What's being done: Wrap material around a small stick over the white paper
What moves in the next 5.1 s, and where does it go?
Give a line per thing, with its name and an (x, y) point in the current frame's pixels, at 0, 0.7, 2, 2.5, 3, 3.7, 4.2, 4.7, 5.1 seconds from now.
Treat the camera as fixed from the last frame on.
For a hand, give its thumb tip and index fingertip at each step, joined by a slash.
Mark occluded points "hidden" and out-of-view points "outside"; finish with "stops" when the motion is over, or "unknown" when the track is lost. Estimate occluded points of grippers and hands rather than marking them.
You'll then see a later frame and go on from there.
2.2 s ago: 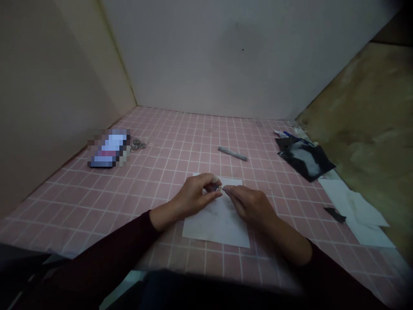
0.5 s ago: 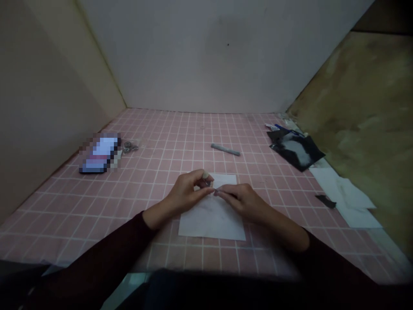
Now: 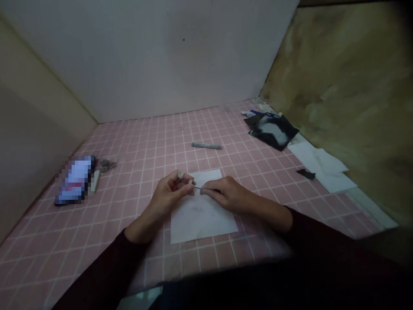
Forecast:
small dark piece of wrapping material: (192, 183) (193, 184) (190, 186) (189, 188) (188, 188) (194, 194) (188, 189) stops
left hand: (194, 186)/(192, 181) (196, 189)/(194, 180) (197, 191)/(196, 187) (197, 195)/(195, 190) (197, 193)/(195, 190) (199, 199)/(199, 194) (196, 193)/(195, 188) stops
right hand: (206, 191)/(203, 198) (206, 193)/(205, 202) (210, 191)/(203, 192) (208, 193)/(202, 191) (207, 193)/(201, 192) (204, 199)/(208, 208) (205, 196)/(205, 203) (204, 196)/(204, 204) (205, 192)/(202, 196)

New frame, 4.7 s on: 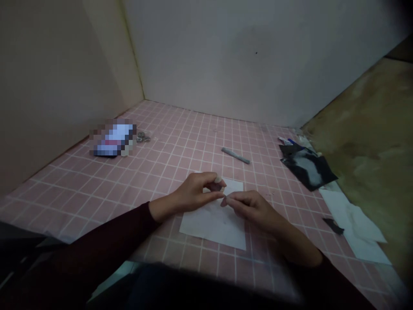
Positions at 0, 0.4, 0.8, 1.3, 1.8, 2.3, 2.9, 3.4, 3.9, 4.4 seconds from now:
small thin stick: (225, 196) (223, 192) (223, 191) (224, 188) (224, 189) (224, 190) (223, 197) (224, 194) (223, 192) (227, 196)
right hand: (228, 200)/(223, 208) (227, 197)/(221, 200) (229, 198)/(223, 198) (230, 195)/(222, 193) (229, 197)/(225, 201) (231, 197)/(223, 197) (227, 202)/(225, 209) (229, 200)/(224, 206) (230, 198)/(223, 199) (228, 200)/(225, 211)

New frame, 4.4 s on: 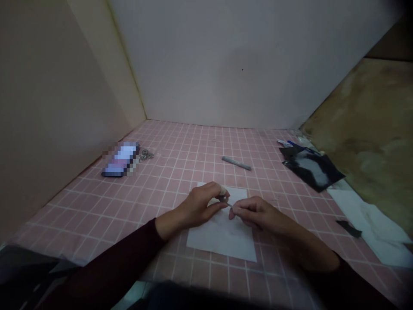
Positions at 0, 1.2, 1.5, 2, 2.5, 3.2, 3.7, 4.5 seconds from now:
left hand: (225, 205)/(225, 201) (227, 207)/(227, 204) (225, 202)/(224, 196) (225, 198)/(224, 193) (225, 198)/(223, 191) (227, 205)/(228, 196) (228, 207)/(228, 201) (225, 203)/(222, 198)
right hand: (231, 210)/(230, 221) (233, 210)/(229, 217) (232, 206)/(228, 214) (235, 207)/(228, 211) (237, 207)/(231, 212) (235, 209)/(231, 219) (233, 212)/(231, 222) (235, 207)/(227, 201)

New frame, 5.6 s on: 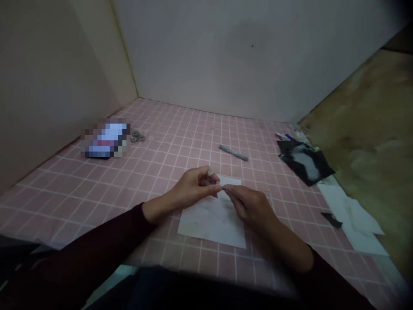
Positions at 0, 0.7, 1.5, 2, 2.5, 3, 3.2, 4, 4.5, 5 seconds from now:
small thin stick: (223, 188) (224, 192) (227, 184) (225, 189) (225, 192) (225, 196) (225, 186) (222, 190) stops
small dark piece of wrapping material: (214, 182) (220, 185) (224, 181) (223, 185) (223, 185) (221, 187) (221, 185) (220, 185) (219, 185) (214, 183)
right hand: (230, 195)/(222, 192) (228, 197)/(221, 205) (236, 194)/(229, 194) (232, 195)/(227, 199) (231, 197)/(225, 204) (231, 199)/(224, 209) (233, 195)/(225, 193) (231, 198)/(224, 198) (233, 198)/(225, 199) (231, 197)/(221, 191)

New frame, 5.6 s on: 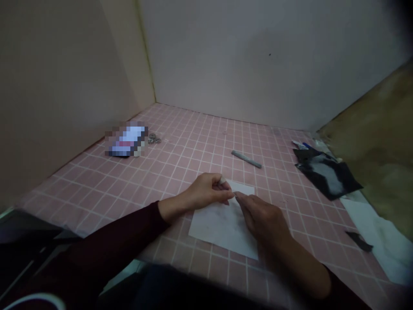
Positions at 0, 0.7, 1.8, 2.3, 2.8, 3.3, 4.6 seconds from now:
small dark piece of wrapping material: (225, 188) (225, 190) (226, 187) (227, 188) (230, 187) (232, 190) (235, 190)
right hand: (241, 204)/(232, 196) (239, 204)/(233, 205) (242, 204)/(233, 200) (243, 202)/(234, 200) (244, 202)/(235, 202) (242, 204)/(237, 209) (247, 203)/(238, 200)

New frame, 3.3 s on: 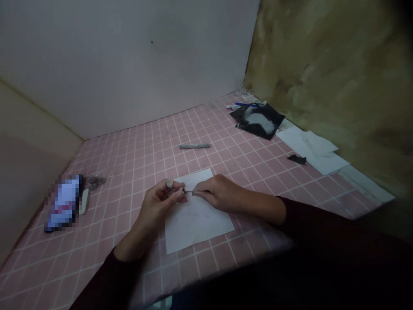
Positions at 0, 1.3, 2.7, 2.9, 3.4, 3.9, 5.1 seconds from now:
left hand: (183, 192)/(181, 188) (183, 190)/(181, 187) (189, 200)/(186, 193) (186, 194)/(183, 192) (186, 197)/(184, 194) (186, 200)/(185, 195) (183, 192)/(181, 189)
right hand: (197, 195)/(198, 202) (201, 192)/(195, 194) (196, 200)/(197, 210) (200, 193)/(195, 194) (198, 195)/(195, 196) (196, 198)/(197, 201) (198, 191)/(193, 193)

